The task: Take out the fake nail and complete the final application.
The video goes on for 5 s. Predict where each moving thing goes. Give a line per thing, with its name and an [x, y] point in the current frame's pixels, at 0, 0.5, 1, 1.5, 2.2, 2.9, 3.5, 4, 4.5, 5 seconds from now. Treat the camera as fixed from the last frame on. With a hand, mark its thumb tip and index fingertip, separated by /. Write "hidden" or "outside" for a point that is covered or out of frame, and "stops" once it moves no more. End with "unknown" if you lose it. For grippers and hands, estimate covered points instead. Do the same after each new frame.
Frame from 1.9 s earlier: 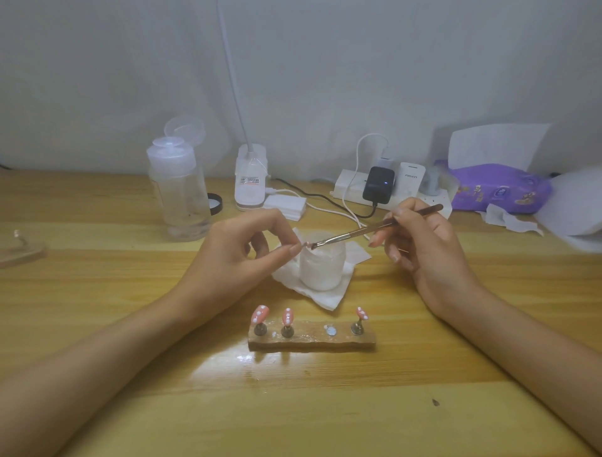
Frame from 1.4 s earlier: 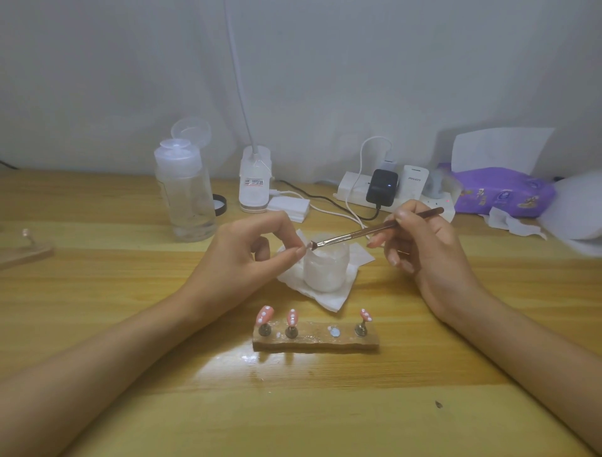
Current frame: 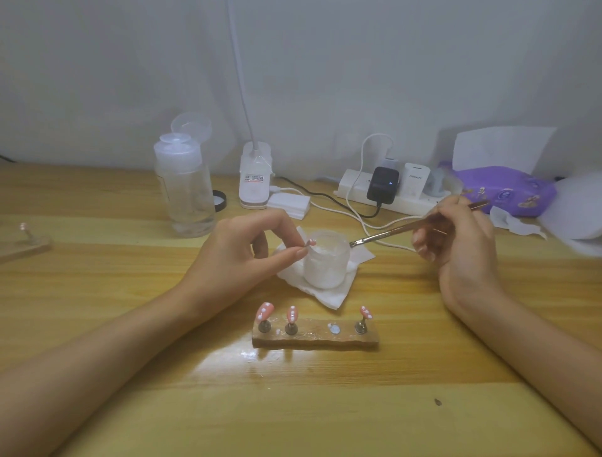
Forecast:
brown-handled nail brush: [418, 223] [426, 220] [420, 220] [414, 224] [407, 221] [403, 223] [401, 219] [391, 217] [383, 228] [377, 222]
small pink polka-dot fake nail on stand: [311, 243] [312, 243] [309, 222] [348, 327] [355, 323] stops
large pink polka-dot fake nail on stand: [265, 314] [265, 314] [265, 314] [265, 314] [265, 314] [275, 316] [283, 285] [307, 241] stops
wooden nail stand base: [315, 334] [315, 334] [315, 334] [315, 334] [316, 332] [328, 337] stops
left hand: [304, 251]/[299, 252] [303, 251]/[298, 252] [322, 229]/[315, 232] [366, 342]/[358, 334] [272, 352]/[267, 318] [281, 348]/[279, 320] [293, 295]/[280, 295] [304, 241]/[294, 243] [305, 249]/[296, 249] [304, 249]/[297, 251]
right hand: [437, 203]/[441, 216] [443, 210]/[446, 204] [442, 206]/[442, 207] [434, 209]/[436, 210] [434, 207]/[434, 208] [431, 207]/[431, 210] [427, 202]/[429, 205] [414, 192]/[413, 209] [401, 205]/[406, 222] [399, 200]/[403, 219]

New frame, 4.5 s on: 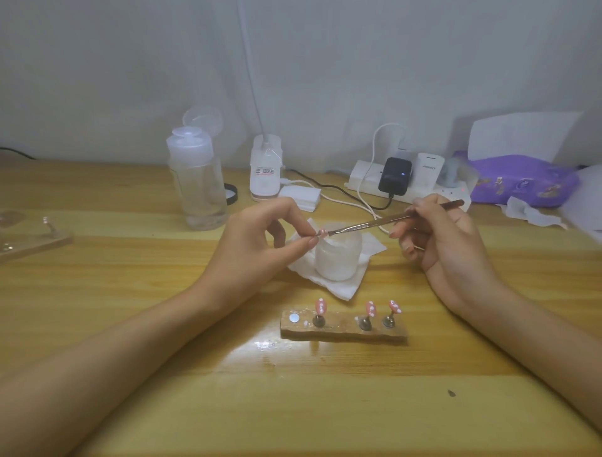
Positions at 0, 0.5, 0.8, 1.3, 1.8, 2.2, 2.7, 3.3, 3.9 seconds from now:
brown-handled nail brush: [395, 219] [387, 213] [388, 214] [395, 210] [392, 218] [398, 217] [387, 215] [439, 197] [445, 238]
right hand: [414, 195]/[419, 212] [412, 190]/[415, 209] [411, 192]/[416, 210] [418, 189]/[423, 208] [412, 197]/[417, 215] [419, 195]/[425, 212] [412, 190]/[417, 210] [463, 160]/[456, 182] [458, 219]/[451, 227]

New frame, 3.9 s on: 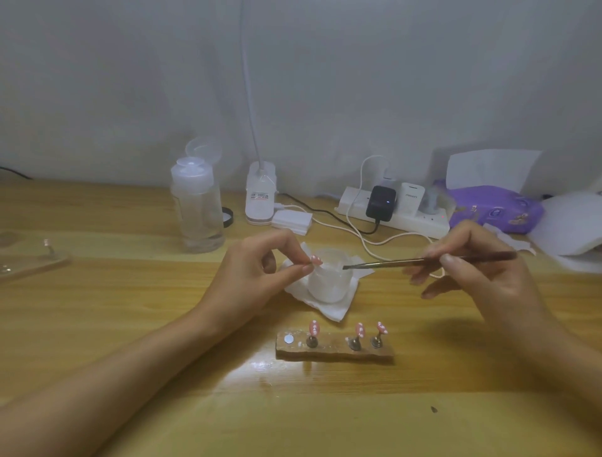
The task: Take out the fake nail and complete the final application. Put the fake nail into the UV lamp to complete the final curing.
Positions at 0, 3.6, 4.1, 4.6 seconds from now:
brown-handled nail brush: [429, 261] [403, 316] stops
large pink polka-dot fake nail on stand: [315, 261] hidden [600, 251] hidden

